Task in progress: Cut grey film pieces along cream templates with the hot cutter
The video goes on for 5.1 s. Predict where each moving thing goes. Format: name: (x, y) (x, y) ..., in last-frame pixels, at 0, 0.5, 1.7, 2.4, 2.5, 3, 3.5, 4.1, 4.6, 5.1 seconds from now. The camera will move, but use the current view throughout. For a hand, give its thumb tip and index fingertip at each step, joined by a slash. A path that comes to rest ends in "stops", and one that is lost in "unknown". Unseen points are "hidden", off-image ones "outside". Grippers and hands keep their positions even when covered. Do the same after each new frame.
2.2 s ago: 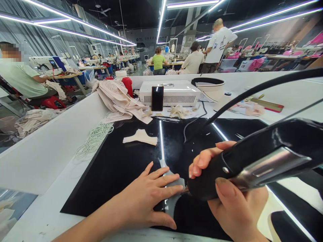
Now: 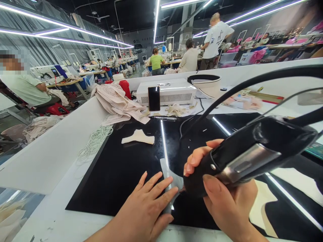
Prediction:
black handheld hot cutter: (247, 156) (246, 160) (242, 165) (242, 169) (244, 165) (263, 144) (254, 138) (237, 135) (253, 144) (249, 151)
translucent grey film piece: (174, 184) (173, 183) (172, 182) (173, 183) (174, 180) (180, 180) (186, 185) (187, 185) (182, 185) (182, 184)
left hand: (167, 215)/(179, 190) (169, 217)/(180, 190) (176, 221)/(183, 188) (172, 212)/(178, 183) (166, 195)/(173, 180) (165, 190)/(171, 189) (177, 191)/(185, 183) stops
right hand: (202, 170)/(210, 149) (204, 175)/(207, 151) (188, 179)/(199, 164) (201, 185)/(201, 158) (206, 182)/(206, 156) (226, 152)/(234, 137) (214, 152)/(222, 134) (203, 142)/(214, 128) (213, 157)/(218, 138) (207, 162)/(212, 144)

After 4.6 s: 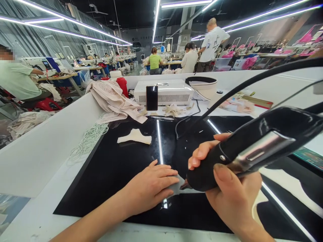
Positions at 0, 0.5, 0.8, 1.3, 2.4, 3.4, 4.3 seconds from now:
black handheld hot cutter: (255, 147) (251, 155) (249, 149) (249, 161) (216, 143) (215, 147) (306, 157)
translucent grey film piece: (178, 186) (178, 185) (179, 184) (177, 185) (172, 180) (172, 180) (182, 190)
left hand: (172, 193)/(182, 184) (172, 193)/(182, 184) (171, 203)/(182, 190) (171, 217)/(185, 193) (170, 207)/(184, 180) (168, 209)/(182, 179) (183, 220)/(188, 190)
right hand: (214, 160)/(218, 139) (207, 165)/(212, 146) (210, 158)/(218, 142) (206, 170)/(209, 149) (199, 167)/(199, 146) (198, 165)/(202, 146) (237, 159)/(243, 141)

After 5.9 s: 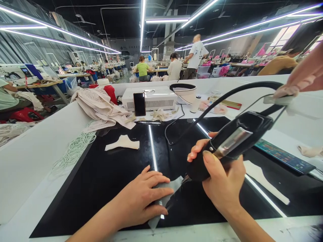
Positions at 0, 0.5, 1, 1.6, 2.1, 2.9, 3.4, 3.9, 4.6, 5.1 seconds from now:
black handheld hot cutter: (230, 142) (229, 140) (229, 134) stops
translucent grey film piece: (168, 192) (164, 191) (160, 185) (137, 174) (124, 144) (123, 143) stops
left hand: (167, 215)/(174, 194) (155, 181)/(157, 178) (153, 175)/(153, 181) (139, 163)/(138, 163) (123, 143)/(120, 143) (122, 143)/(121, 144) (134, 154)/(135, 156) (169, 186)/(172, 188) (196, 195)/(201, 191) (210, 196)/(209, 182)
right hand: (202, 149)/(210, 137) (201, 150)/(208, 139) (189, 174)/(183, 165) (149, 165)/(149, 171) (132, 142)/(131, 146) (131, 145)/(130, 145) (159, 186)/(155, 191) (213, 182)/(204, 179) (213, 174)/(210, 181) (209, 171)/(212, 180)

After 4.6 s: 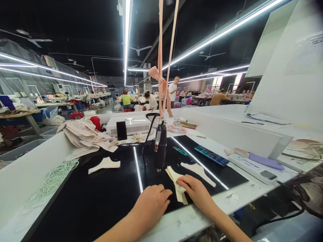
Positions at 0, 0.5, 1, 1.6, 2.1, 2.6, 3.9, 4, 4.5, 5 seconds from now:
translucent grey film piece: (178, 182) (179, 183) (179, 180) (181, 154) (147, 192) (141, 192) (136, 192) stops
left hand: (167, 200)/(171, 196) (178, 199)/(177, 188) (178, 200)/(177, 192) (175, 202)/(177, 192) (148, 185)/(155, 194) (147, 188)/(145, 193) (136, 182)/(137, 184) (136, 179)/(136, 181) (134, 177)/(133, 179) (133, 177)/(132, 180)
right hand: (178, 179)/(178, 187) (175, 178)/(179, 186) (181, 170)/(182, 177) (193, 151)/(189, 155) unknown

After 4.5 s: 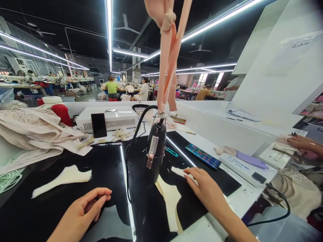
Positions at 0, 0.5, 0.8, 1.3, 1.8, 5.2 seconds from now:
narrow translucent film piece: (184, 174) (184, 174) (182, 173) (183, 174) (185, 174) (107, 222)

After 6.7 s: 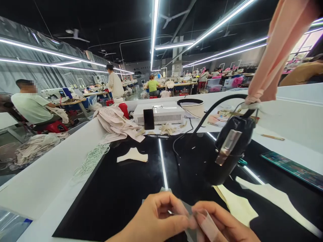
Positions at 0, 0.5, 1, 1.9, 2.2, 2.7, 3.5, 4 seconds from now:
narrow translucent film piece: (194, 219) (180, 221) (172, 205) (170, 207) (169, 206) (173, 206) (173, 207) (176, 209)
left hand: (195, 222)/(184, 218) (188, 220)/(182, 226) (164, 198)/(166, 192) (160, 201)/(160, 204) (160, 201)/(160, 206) (166, 203)/(171, 207) (171, 212)/(174, 207) (174, 212)/(174, 205)

